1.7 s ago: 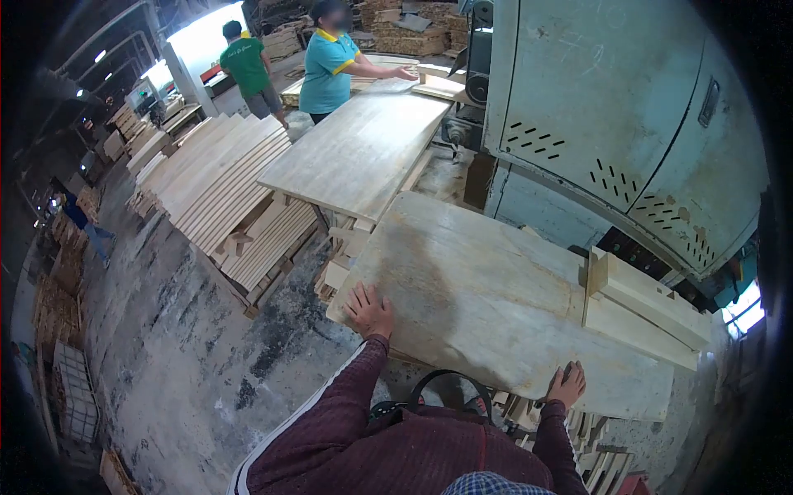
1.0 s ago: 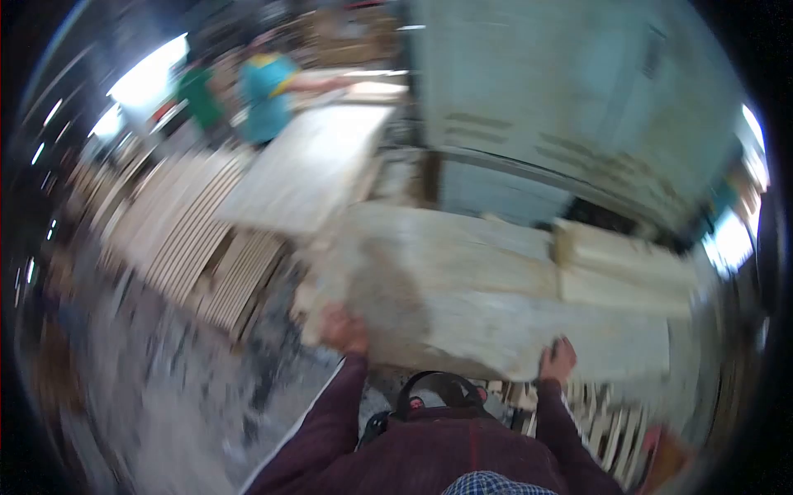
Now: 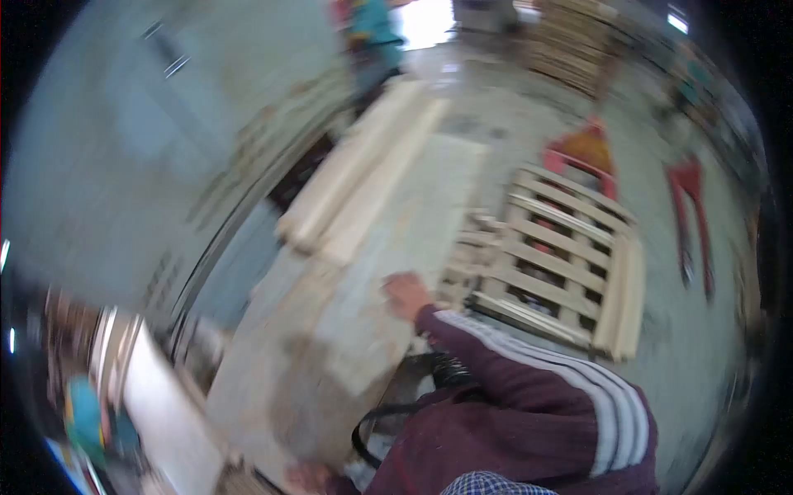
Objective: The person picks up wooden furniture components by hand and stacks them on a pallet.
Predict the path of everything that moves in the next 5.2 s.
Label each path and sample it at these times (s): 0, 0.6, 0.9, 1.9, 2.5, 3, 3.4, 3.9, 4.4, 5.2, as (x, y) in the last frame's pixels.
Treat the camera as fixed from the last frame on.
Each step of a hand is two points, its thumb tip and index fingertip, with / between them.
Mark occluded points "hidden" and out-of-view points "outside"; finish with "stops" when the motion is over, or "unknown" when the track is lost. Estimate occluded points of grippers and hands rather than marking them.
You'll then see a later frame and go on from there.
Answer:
wooden jig board with support blocks: (108, 361) (108, 361) (108, 361) (192, 387) (402, 333) (394, 325) (389, 319) (382, 312) stops
curved pale wooden slat: (623, 297) (623, 297) (623, 297) (623, 297) (623, 297) (623, 288) (623, 279) (623, 265) (576, 259) (347, 343)
left hand: (300, 458)/(285, 464) (292, 460)/(279, 469) (293, 460)/(280, 469) (237, 406)/(220, 410) (438, 309)/(419, 314) unknown
right hand: (391, 303)/(388, 289) (383, 300)/(381, 284) (382, 300)/(380, 285) (380, 296)/(377, 282) (544, 274)/(550, 257) unknown

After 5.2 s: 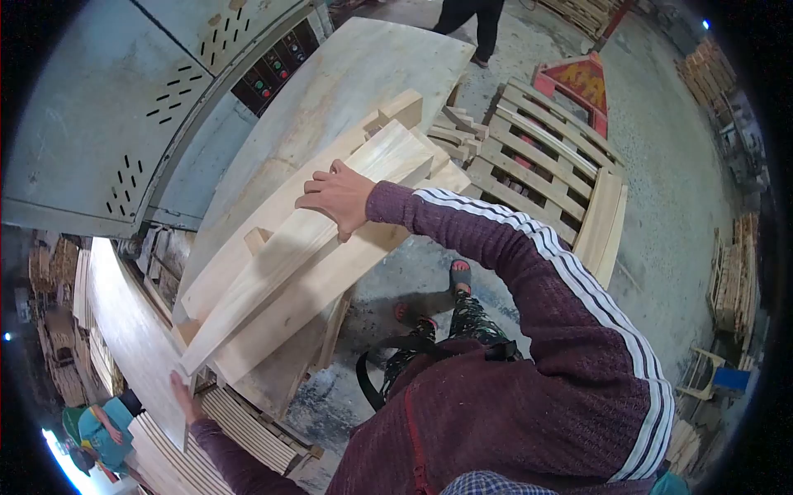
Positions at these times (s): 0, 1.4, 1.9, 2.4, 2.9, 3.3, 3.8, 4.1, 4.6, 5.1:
wooden jig board with support blocks: (320, 270) (327, 120) (327, 70) (328, 107) stops
curved pale wooden slat: (304, 235) (316, 92) (314, 68) (312, 81) stops
left hand: (173, 374)/(170, 372) (256, 234)/(246, 241) (273, 125)/(259, 129) (287, 308)/(259, 339) (312, 326)/(278, 366) (326, 333)/(279, 359) (325, 334)/(281, 358) (327, 333)/(283, 362) stops
right hand: (347, 234)/(304, 206) (387, 52)/(362, 27) (387, 19)/outside (360, 140)/(348, 114) (355, 210)/(343, 194) (354, 201)/(345, 189) (356, 200)/(344, 184) (358, 199)/(345, 188) stops

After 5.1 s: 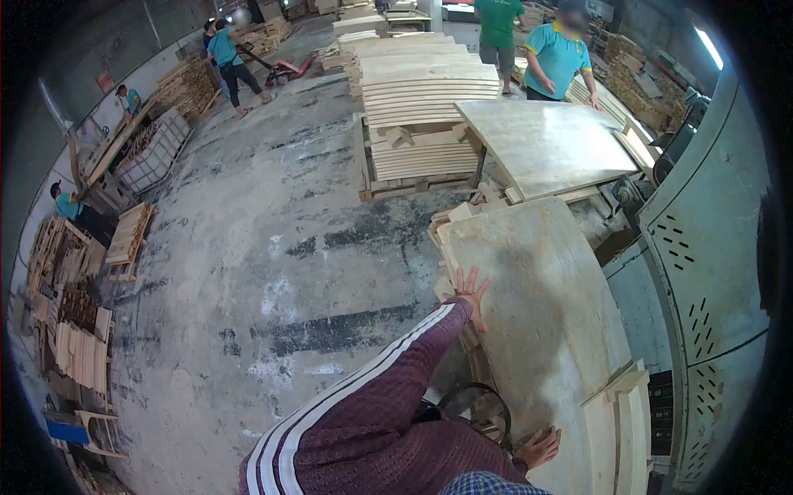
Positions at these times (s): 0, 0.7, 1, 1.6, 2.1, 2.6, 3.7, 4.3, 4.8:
right hand: (541, 433)/(555, 429) (543, 433)/(555, 429) (541, 434)/(555, 430) (542, 434)/(556, 429) (542, 434)/(558, 429) (542, 435)/(557, 430) (543, 435)/(558, 431) (543, 435)/(559, 429) (540, 392)/(555, 391)

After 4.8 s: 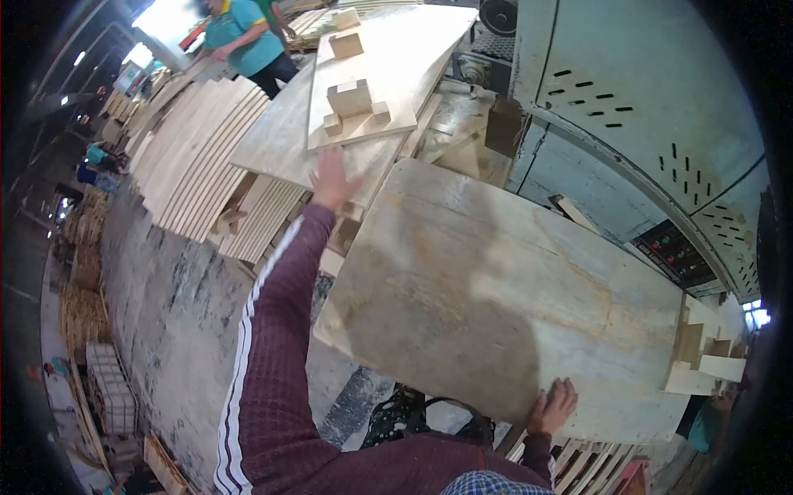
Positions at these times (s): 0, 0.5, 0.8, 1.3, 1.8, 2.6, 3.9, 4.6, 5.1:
wooden jig board with support blocks: (356, 84) (372, 89) (453, 158) (565, 437) (623, 418) hidden (576, 419) (576, 419) (589, 415)
curved pale wooden slat: hidden hidden hidden outside outside outside outside (598, 444) (624, 441)
left hand: (364, 179)/(339, 146) (349, 134)/(338, 115) (465, 225)/(448, 198) (603, 443)/(593, 430) (633, 433)/(630, 420) outside outside/(416, 493) (414, 366)/(423, 348) (436, 376)/(438, 357)
right hand: (543, 395)/(559, 382) (547, 393)/(562, 380) (554, 399)/(568, 391) outside outside outside outside (605, 460)/(621, 429) (626, 444)/(643, 448)

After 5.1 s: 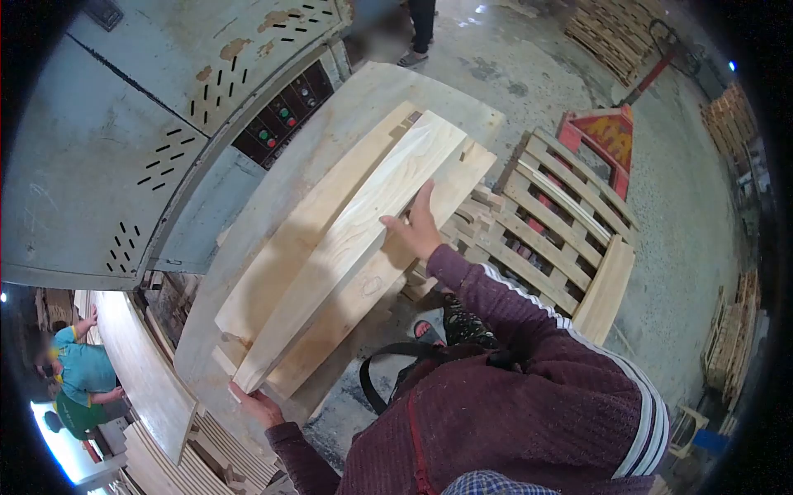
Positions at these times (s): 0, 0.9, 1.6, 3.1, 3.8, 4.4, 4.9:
wooden jig board with support blocks: (347, 254) (346, 131) stops
curved pale wooden slat: (347, 235) (338, 107) stops
left hand: (231, 385)/(235, 375) (261, 192)/(262, 202) (273, 419)/(256, 424) (263, 426)/(251, 433) stops
right hand: (381, 218)/(425, 180) (397, 51)/(405, 45) (354, 288)/(345, 259) (361, 284)/(354, 266) stops

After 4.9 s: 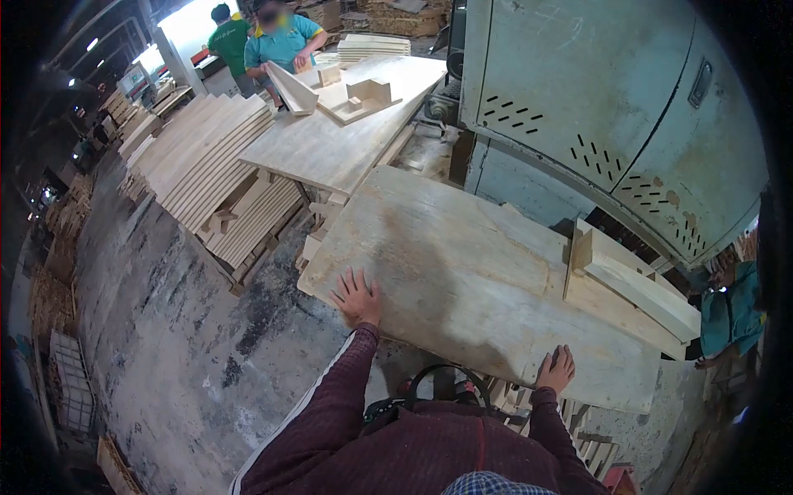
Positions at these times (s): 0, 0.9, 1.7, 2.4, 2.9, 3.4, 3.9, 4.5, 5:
wooden jig board with support blocks: (347, 95) (488, 180) (568, 393) (649, 360) (628, 364) (606, 368) (618, 383) (618, 383) (613, 371)
curved pale wooden slat: hidden hidden hidden outside outside outside (591, 474) (628, 365) (635, 369)
left hand: (373, 283)/(360, 269) (503, 203)/(491, 181) (555, 393)/(560, 375) (639, 390)/(638, 378) (649, 395)/(649, 382) (659, 392)/(662, 376) (645, 384)/(643, 354) (505, 249)/(500, 250) (549, 255)/(537, 249)
right hand: (550, 358)/(562, 348) (552, 355)/(565, 345) (520, 473)/(532, 468) outside outside outside outside (644, 401)/(661, 369) (656, 395)/(651, 415)

